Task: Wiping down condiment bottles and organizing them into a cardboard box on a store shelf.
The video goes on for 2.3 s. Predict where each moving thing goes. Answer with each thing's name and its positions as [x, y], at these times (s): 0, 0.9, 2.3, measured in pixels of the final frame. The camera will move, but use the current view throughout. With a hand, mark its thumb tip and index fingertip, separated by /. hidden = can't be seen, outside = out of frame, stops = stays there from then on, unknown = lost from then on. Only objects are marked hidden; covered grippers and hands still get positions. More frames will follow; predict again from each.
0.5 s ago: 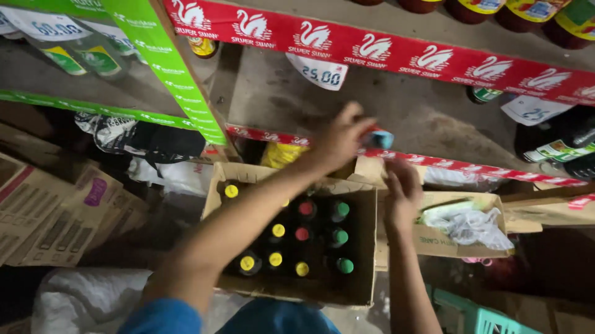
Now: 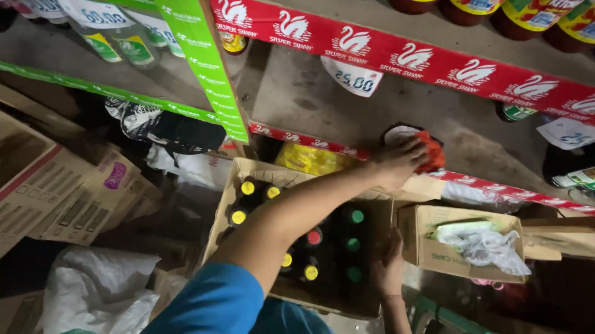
red, white and black cleaning rag: [416, 148] [274, 95] [293, 109]
left hand: [408, 177]/[430, 156] [284, 107]/[283, 107] [304, 130]/[291, 103]
right hand: [378, 249]/[396, 227] [374, 241]/[392, 221] [365, 241]/[386, 222]

